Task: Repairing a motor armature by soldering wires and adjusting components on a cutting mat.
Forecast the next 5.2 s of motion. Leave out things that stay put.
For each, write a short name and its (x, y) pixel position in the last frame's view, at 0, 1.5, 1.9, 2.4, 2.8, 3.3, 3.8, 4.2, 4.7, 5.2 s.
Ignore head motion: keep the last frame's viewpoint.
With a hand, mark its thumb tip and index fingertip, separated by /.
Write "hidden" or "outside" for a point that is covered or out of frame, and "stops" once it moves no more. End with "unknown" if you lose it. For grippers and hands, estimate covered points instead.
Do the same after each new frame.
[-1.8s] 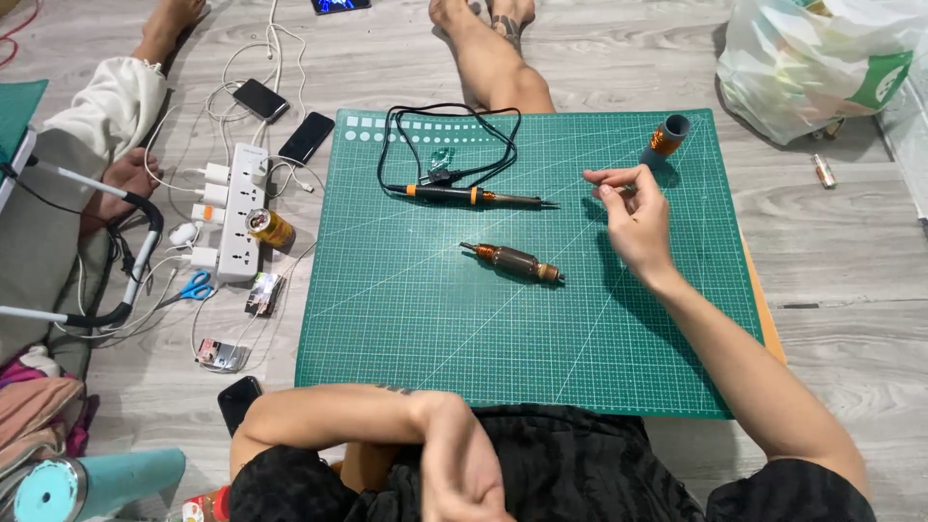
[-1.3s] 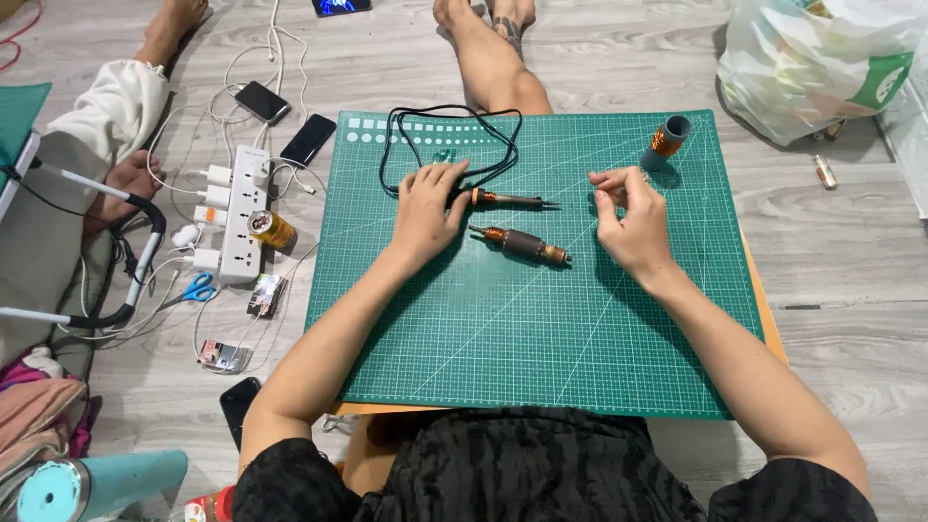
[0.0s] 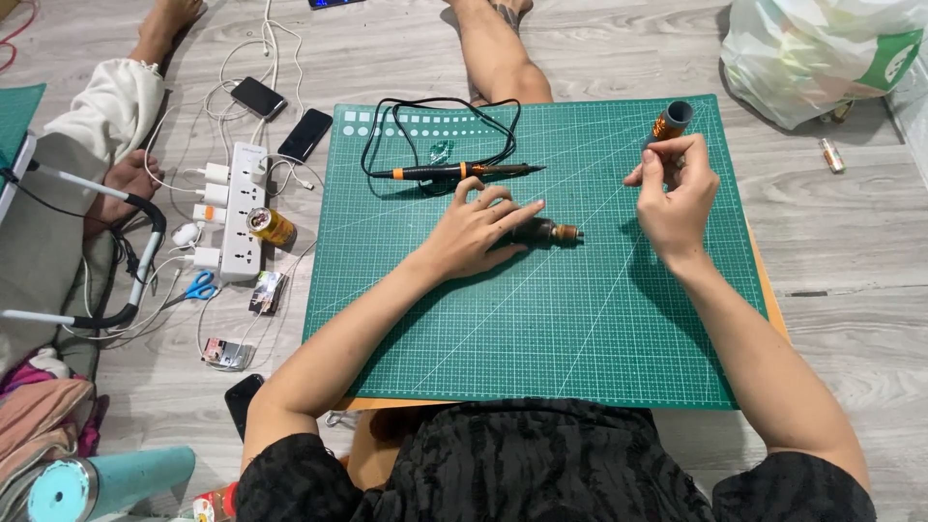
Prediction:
motor armature with copper windings: (534, 231) (494, 234) (492, 236) (484, 236) (488, 233) (498, 237) (502, 236) (504, 233) (507, 239) (509, 242)
left hand: (523, 243)/(543, 203) (510, 217)/(520, 214) (533, 241)/(525, 217) (525, 232)/(515, 218) (528, 235)/(521, 216) (529, 254)/(530, 226) (527, 260)/(531, 228) (523, 259)/(531, 230) (524, 264)/(531, 234) (524, 266)/(532, 238)
right hand: (653, 151)/(649, 150) (551, 225)/(546, 204) (542, 238)/(540, 227) (546, 247)/(536, 243) (546, 246)/(536, 242) (543, 245)/(547, 249) (541, 247)/(551, 256) (546, 244)/(556, 257) (539, 259)/(548, 267) (540, 263)/(548, 271)

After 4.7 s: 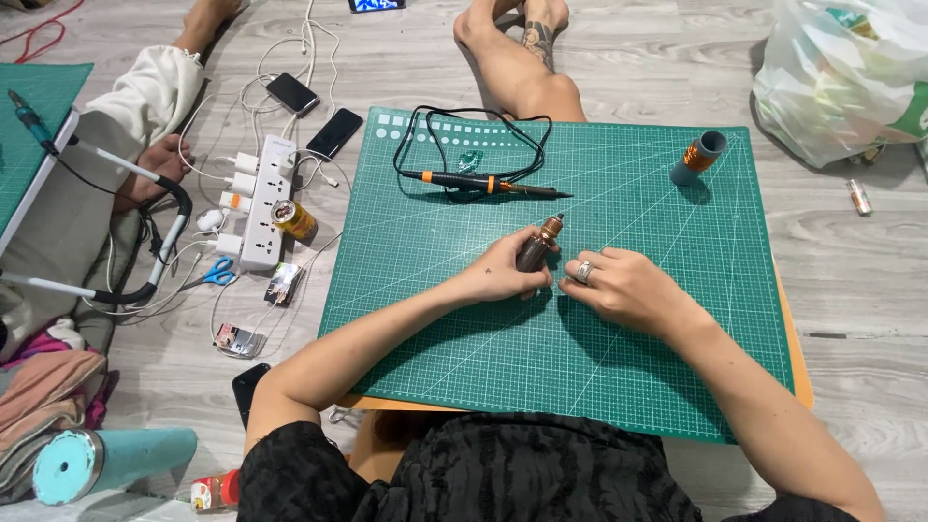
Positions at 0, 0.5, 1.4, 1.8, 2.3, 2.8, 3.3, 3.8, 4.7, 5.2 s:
left hand: (545, 279)/(555, 249) (546, 281)/(555, 254) (541, 268)/(553, 249) (537, 249)/(541, 228) (544, 243)/(549, 233) (539, 234)/(538, 225) (540, 231)/(548, 220) (536, 229)/(544, 232) (538, 234)/(539, 241) (539, 238)/(538, 243)
right hand: (563, 275)/(570, 284) (563, 279)/(570, 287) (578, 267)/(574, 270) (590, 249)/(580, 244) (573, 251)/(577, 236) (574, 249)/(575, 235) (580, 248)/(581, 238) (563, 263)/(565, 248) stops

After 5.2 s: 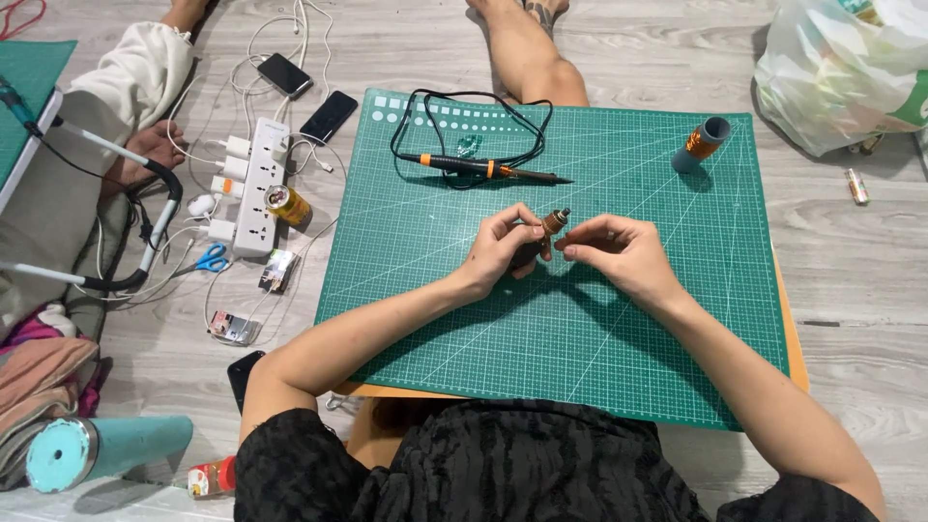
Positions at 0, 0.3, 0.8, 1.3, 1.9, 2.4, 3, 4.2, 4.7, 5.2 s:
motor armature with copper windings: (529, 245) (532, 252) (537, 264) (527, 246) (521, 236) (528, 279) (512, 235) (517, 239) (530, 281) (517, 240)
black and orange soldering iron with cord: (486, 170) (486, 170) (486, 170) (486, 170) (486, 170) (486, 170) (491, 198) (498, 203) (517, 216) (506, 213)
left hand: (541, 228)/(540, 233) (544, 235)/(541, 237) (553, 261)/(550, 258) (548, 250)/(529, 243) (537, 227)/(538, 226) (546, 280)/(542, 278) (534, 229)/(533, 228) (535, 243)/(530, 236) (548, 291)/(540, 275) (539, 242)/(521, 230)
right hand: (566, 256)/(568, 237) (568, 251)/(568, 239) (572, 245)/(570, 241) (562, 249)/(566, 252) (564, 255)/(566, 236) (562, 252)/(567, 249) (557, 259)/(552, 259) (557, 262)/(551, 264) (560, 257)/(565, 258) (559, 256)/(556, 262)

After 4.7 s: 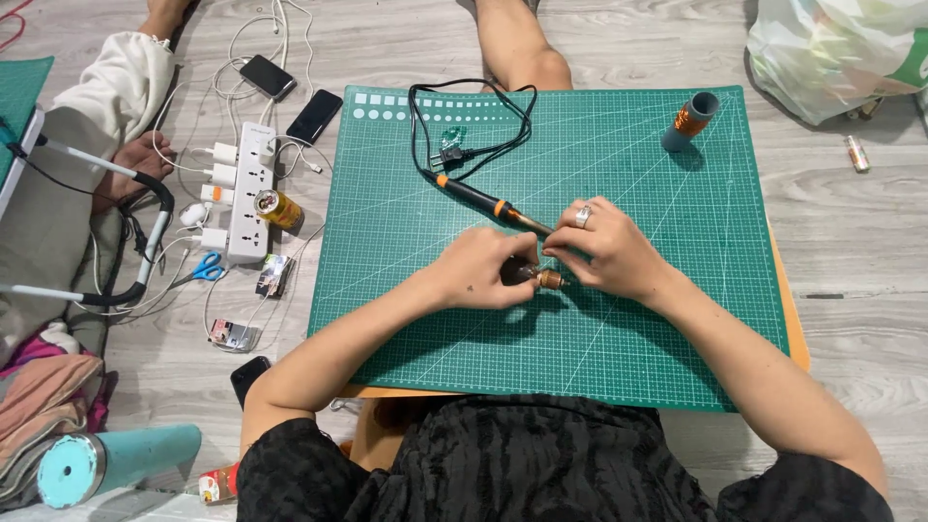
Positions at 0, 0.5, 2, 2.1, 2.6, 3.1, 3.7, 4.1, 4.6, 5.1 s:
motor armature with copper windings: (516, 273) (502, 232) (509, 271) (510, 269) (510, 265) (501, 259) (489, 251) (496, 228) (493, 227) (500, 232)
black and orange soldering iron with cord: (497, 207) (486, 205) (506, 219) (504, 221) (502, 218) (495, 219) (474, 221) (467, 201) (474, 201) (476, 209)
left hand: (535, 282)/(527, 266) (524, 232)/(506, 221) (523, 285)/(523, 267) (523, 282)/(524, 266) (525, 276)/(526, 259) (499, 269)/(504, 258) (507, 251)/(493, 238) (520, 228)/(511, 218) (518, 227)/(514, 220) (524, 232)/(513, 218)
right hand: (546, 246)/(552, 247) (544, 246)/(542, 252) (538, 260)/(545, 260) (537, 256)/(544, 258) (537, 255)/(543, 256) (531, 262)/(530, 260) (521, 275)/(512, 263) (527, 280)/(520, 242) (538, 257)/(532, 232) (541, 267)/(537, 232)

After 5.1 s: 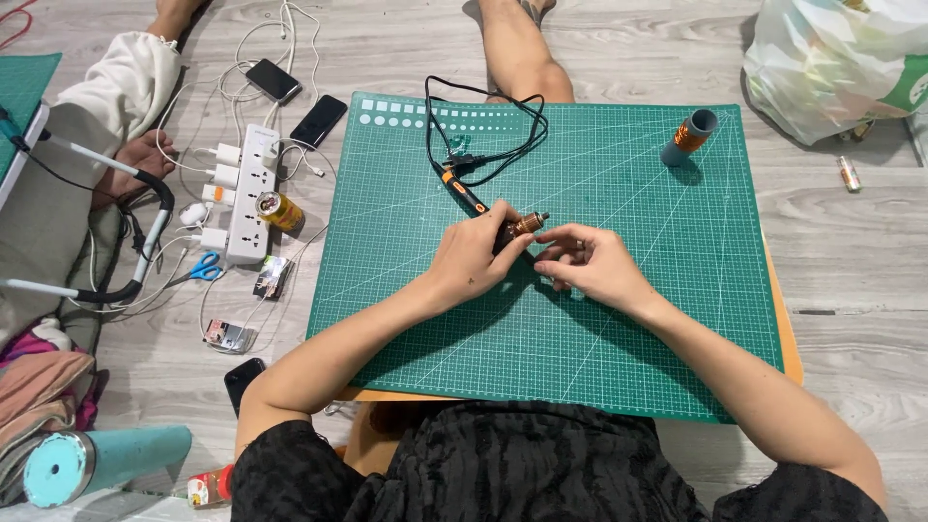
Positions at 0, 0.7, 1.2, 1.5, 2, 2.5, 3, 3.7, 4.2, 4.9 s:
motor armature with copper windings: (503, 236) (504, 234) (502, 240) (503, 243) (504, 240) (504, 237) (514, 249) (516, 244) (520, 251) (532, 277)
black and orange soldering iron with cord: (483, 212) (482, 205) (489, 210) (490, 211) (488, 211) (489, 211) (500, 214) (496, 211) (498, 215) (523, 218)
left hand: (527, 237)/(516, 223) (527, 233)/(515, 223) (525, 239)/(518, 239) (521, 243)/(521, 244) (523, 241)/(521, 237) (523, 235)/(521, 233) (536, 251)/(528, 240) (533, 239)/(527, 229) (540, 252)/(532, 238) (555, 279)/(552, 266)
right hand: (542, 272)/(539, 238) (545, 263)/(542, 238) (547, 269)/(536, 253) (547, 272)/(539, 263) (556, 271)/(541, 255) (553, 271)/(540, 251) (551, 256)/(550, 254) (544, 256)/(543, 252) (539, 271)/(543, 253) (562, 269)/(542, 236)

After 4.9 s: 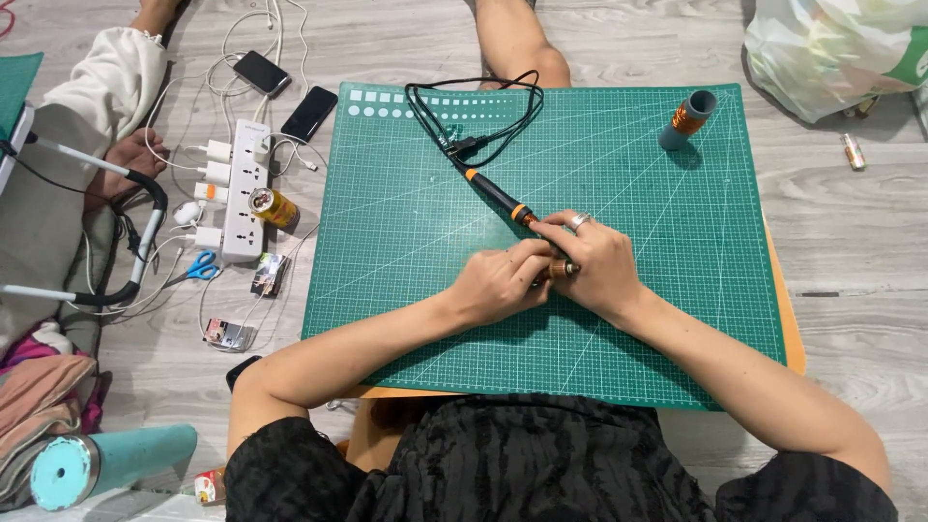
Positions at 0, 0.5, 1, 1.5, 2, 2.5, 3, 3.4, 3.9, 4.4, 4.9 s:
motor armature with copper windings: (526, 271) (530, 271) (528, 278) (528, 279) (526, 276) (521, 279) (522, 279) (525, 284) (526, 286) (534, 292) (541, 293)
black and orange soldering iron with cord: (516, 210) (516, 213) (515, 213) (516, 212) (514, 210) (511, 209) (502, 209) (499, 197) (491, 197) (487, 184) (477, 181)
left hand: (550, 272)/(546, 259) (554, 272)/(549, 256) (545, 283)/(540, 264) (544, 273)/(540, 259) (535, 254)/(534, 245) (503, 215)/(521, 202) (499, 215)/(507, 205) (499, 193)/(508, 199) (487, 188)/(499, 194) (501, 208)/(507, 190) (495, 199)/(495, 190)
right hand: (557, 262)/(536, 229) (549, 259)/(545, 244) (562, 257)/(549, 243) (562, 256)/(551, 245) (561, 255)/(553, 246) (555, 250)/(548, 245) (546, 250)/(543, 246) (547, 247)/(544, 243) (544, 251)/(538, 245) (545, 247)/(540, 241) (546, 241)/(539, 236)

